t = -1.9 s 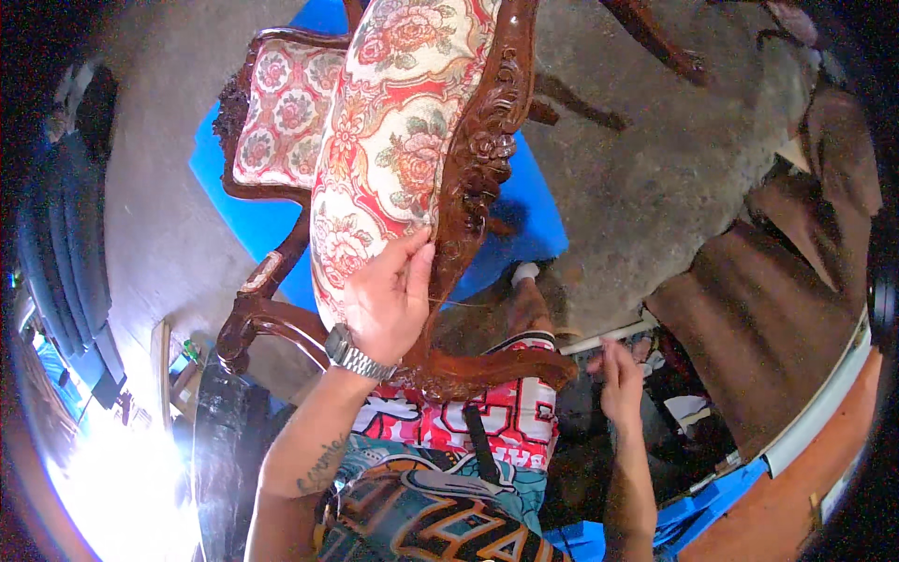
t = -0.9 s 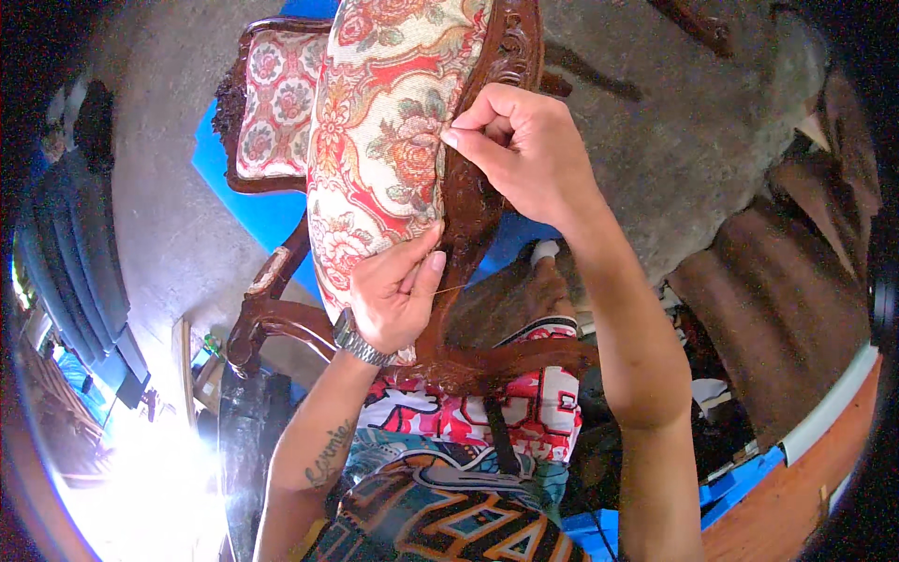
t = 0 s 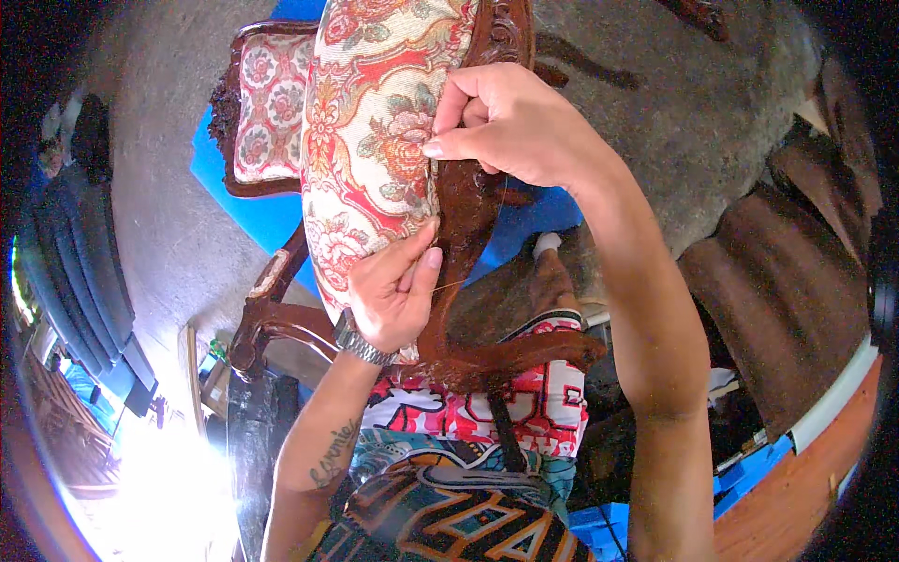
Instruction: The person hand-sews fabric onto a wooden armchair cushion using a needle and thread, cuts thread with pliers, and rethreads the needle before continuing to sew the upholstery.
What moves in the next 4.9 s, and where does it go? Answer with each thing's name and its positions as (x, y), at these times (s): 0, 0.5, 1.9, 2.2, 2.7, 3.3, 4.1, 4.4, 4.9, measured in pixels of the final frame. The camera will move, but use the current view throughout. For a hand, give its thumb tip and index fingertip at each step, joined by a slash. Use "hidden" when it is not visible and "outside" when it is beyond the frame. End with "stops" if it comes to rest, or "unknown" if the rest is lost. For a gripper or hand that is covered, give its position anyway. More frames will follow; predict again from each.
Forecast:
curved sewing needle: (428, 142) (424, 136) (420, 134) (520, 157) (554, 273) (578, 415) hidden hidden (477, 192)
tan sewing thread: (455, 284) (452, 284) (437, 237) (475, 140) (438, 294) (483, 297) (524, 356) (500, 329) (436, 261)
left hand: (433, 252)/(431, 220) (433, 252)/(429, 220) (470, 333)/(451, 283) (412, 199)/(416, 166) (487, 407)/(479, 395) (534, 432)/(537, 402) (385, 284)/(372, 290) (419, 295)/(421, 340) (427, 292)/(425, 328)
right hand: (432, 147)/(453, 139) (431, 138)/(459, 133) (433, 150)/(442, 136) (530, 188)/(531, 176) (552, 350)/(556, 323) (551, 453)/(554, 448) (769, 338)/(760, 350) (771, 327)/(759, 336) (502, 184)/(498, 169)

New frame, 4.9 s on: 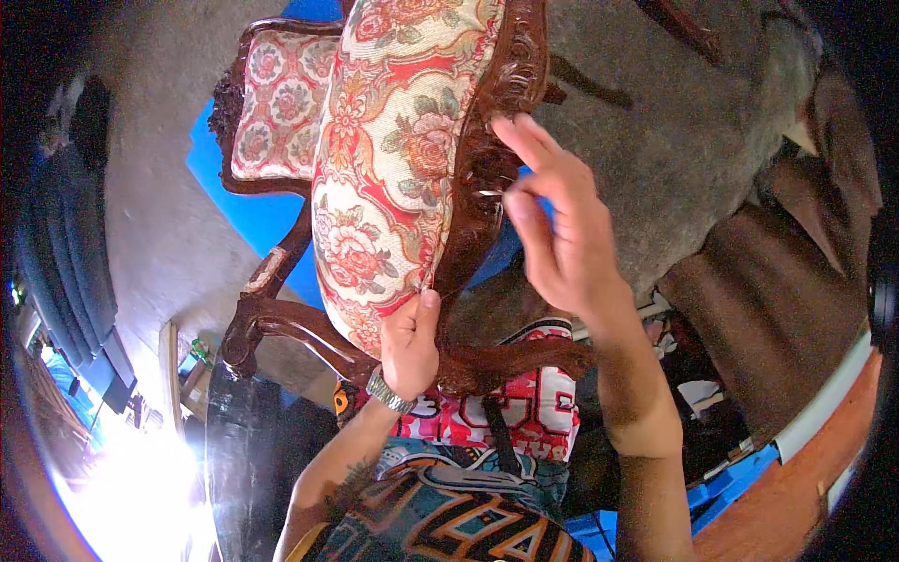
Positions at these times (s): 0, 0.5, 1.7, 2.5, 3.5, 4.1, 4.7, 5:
curved sewing needle: (492, 194) (491, 192) (443, 134) (462, 153) (461, 150) (455, 156) hidden hidden
tan sewing thread: (444, 260) (443, 262) (444, 252) (451, 254) (450, 255) (438, 273) (468, 203) (483, 168)
left hand: (429, 292)/(425, 328) (442, 292)/(438, 319) (448, 280)/(446, 297) (455, 278)/(456, 296) (454, 278)/(456, 287) (441, 299)/(442, 312) outside unknown
right hand: (515, 188)/(512, 174) (490, 195)/(494, 182) (456, 151)/(464, 148) (465, 155)/(482, 158) (478, 155)/(484, 145) (460, 158)/(471, 144) (536, 141)/(539, 128) (457, 215)/(459, 199)

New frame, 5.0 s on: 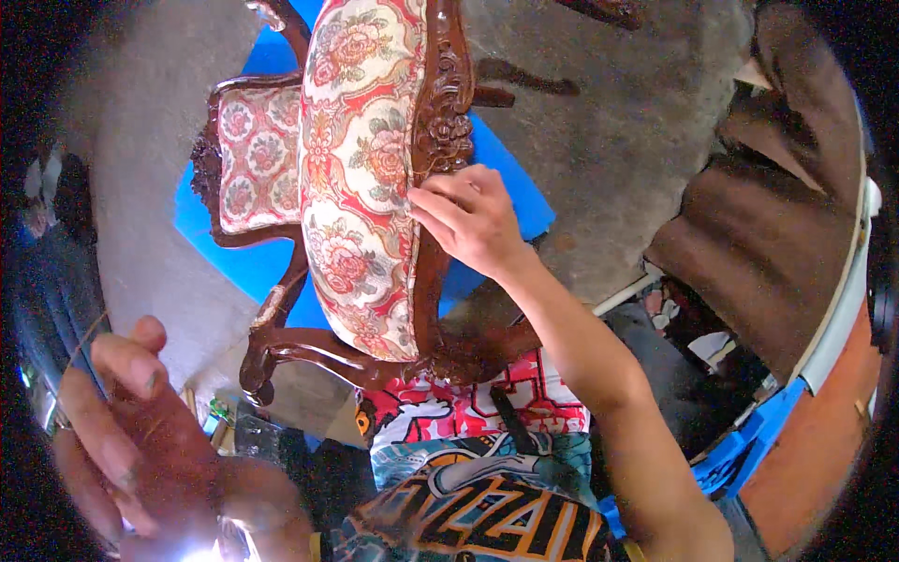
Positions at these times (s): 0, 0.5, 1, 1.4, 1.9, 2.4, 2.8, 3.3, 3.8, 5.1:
curved sewing needle: hidden hidden (572, 269) hidden hidden hidden hidden hidden (406, 172) (407, 172)
tan sewing thread: (435, 169) (449, 207) (465, 253) (489, 336) (474, 334) (454, 282) (448, 281) (440, 279) (432, 278) (430, 250)
right hand: (424, 214)/(420, 198) (418, 214)/(412, 200) (564, 293)/(563, 313) (632, 389)/(631, 398) (605, 389)/(611, 393) (570, 272)/(566, 270) (412, 216)/(406, 201) (416, 227)/(410, 206) (416, 174)/(429, 167) (416, 175)/(428, 168)

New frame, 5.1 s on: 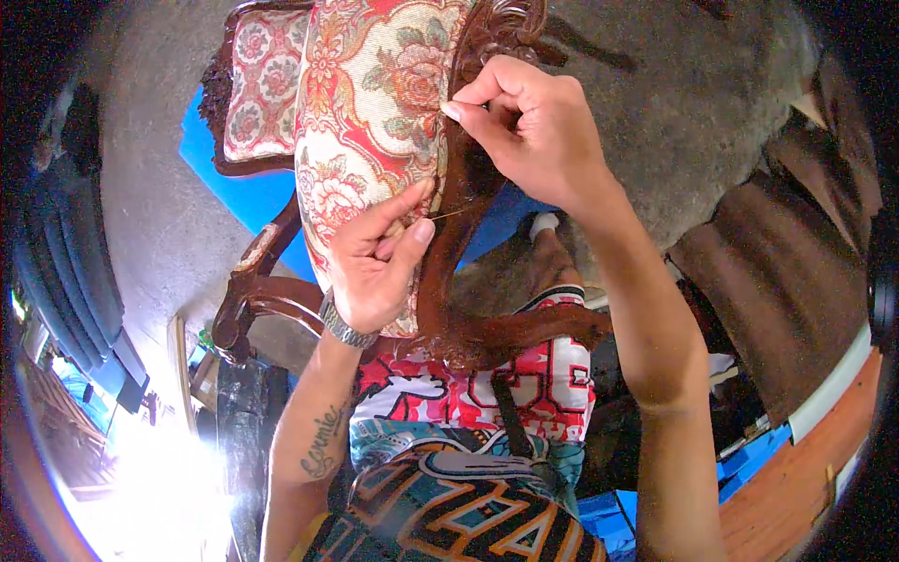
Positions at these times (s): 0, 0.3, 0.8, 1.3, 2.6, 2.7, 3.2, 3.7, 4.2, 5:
curved sewing needle: (442, 105) (441, 105) (435, 111) (433, 117) (431, 113) (422, 127) (443, 166) (419, 149) (413, 151) (477, 284)
tan sewing thread: (455, 212) (454, 212) (454, 213) (459, 215) (451, 162) (462, 166) (465, 125) (434, 118) (441, 117) (458, 180)
left hand: (421, 227)/(413, 185) (424, 225)/(416, 182) (425, 226)/(418, 184) (428, 226)/(420, 185) (479, 252)/(451, 177) (490, 265)/(464, 186) (537, 356)/(536, 293) (537, 360)/(545, 312) (531, 374)/(544, 315) (540, 382)/(552, 341)
right hand: (454, 111)/(471, 105) (453, 112)/(473, 105) (446, 112)/(465, 110) (446, 123)/(461, 109) (444, 128)/(448, 106) (437, 128)/(440, 103) (460, 192)/(451, 164) (439, 174)/(432, 151) (441, 175)/(428, 161) (471, 303)/(481, 292)

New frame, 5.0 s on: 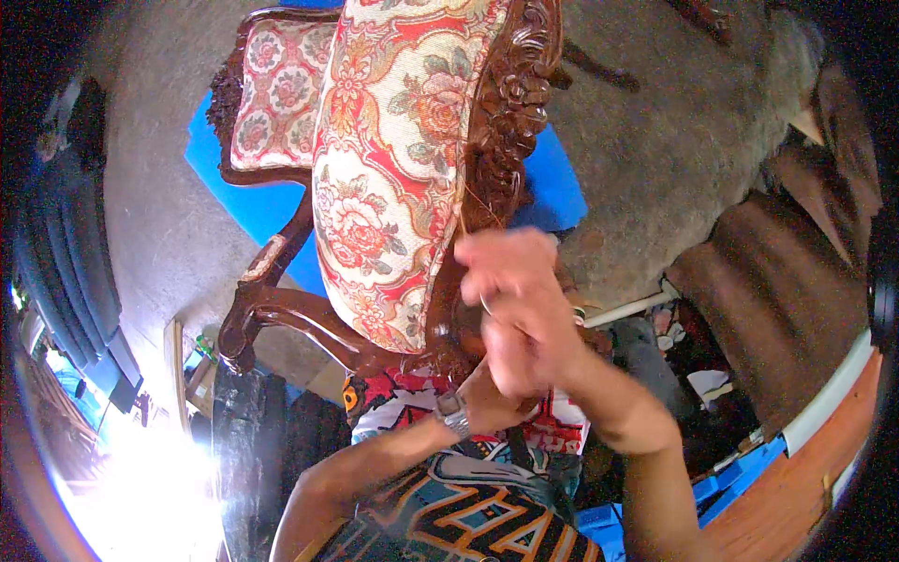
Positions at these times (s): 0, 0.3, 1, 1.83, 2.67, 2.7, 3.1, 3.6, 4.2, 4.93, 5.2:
curved sewing needle: (486, 305) hidden hidden outside hidden hidden hidden hidden hidden hidden hidden
tan sewing thread: (471, 211) (499, 233) (488, 350) (450, 214) hidden hidden hidden hidden hidden hidden hidden
left hand: (537, 396)/(548, 357) (544, 395)/(564, 378) (442, 281)/(437, 234) (452, 280)/(456, 250) (448, 283)/(423, 253) (445, 283)/(421, 252) (450, 259)/(435, 234) (450, 262)/(437, 240) (430, 386)/(410, 371) (456, 312)/(450, 290) (453, 281)/(445, 246)
right hand: (481, 322)/(490, 312) (694, 380)/(683, 392) (635, 405)/(629, 415) outside (646, 177)/(656, 155) (657, 192)/(665, 174) (672, 322)/(674, 318) (729, 243)/(731, 237) outside unknown

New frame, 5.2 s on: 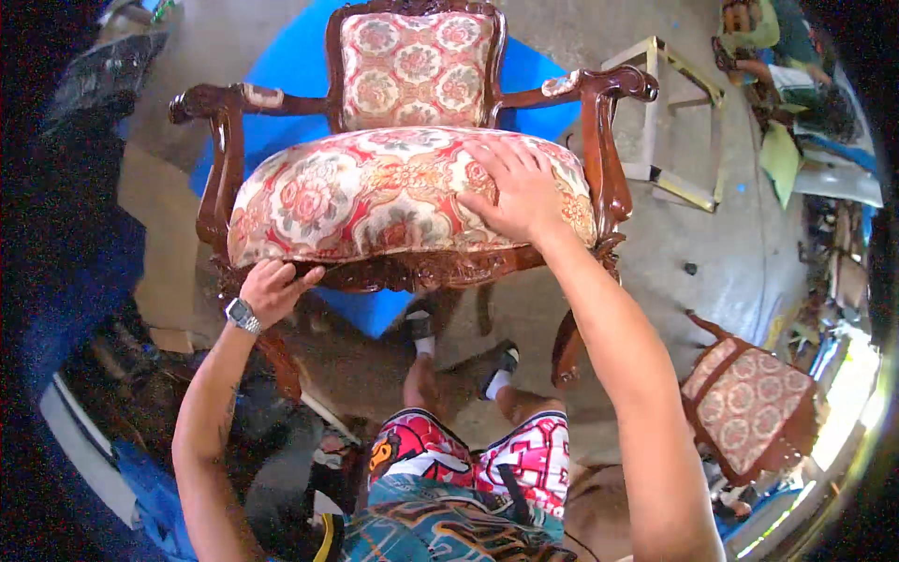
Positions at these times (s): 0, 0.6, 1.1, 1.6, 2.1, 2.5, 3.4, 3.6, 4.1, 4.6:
red and black pliers: (573, 151) (573, 151) (573, 151) (565, 160) (634, 254) (628, 345) (410, 279) (408, 273) (409, 286) (405, 279)
left hand: (291, 285)/(317, 270) (279, 315)/(265, 291) (230, 361)/(209, 348) (260, 343)/(233, 328) (298, 312)/(282, 286) (334, 289)/(325, 259) (307, 305)/(336, 292) stops
right hand: (469, 188)/(477, 144) (664, 181)/(660, 171) (571, 177)/(561, 163) (567, 165)/(568, 160) (629, 238)/(622, 241) (633, 344)/(630, 335) (391, 292)/(411, 311) (389, 284)/(417, 310) (386, 299)/(408, 303) (384, 295)/(401, 311)

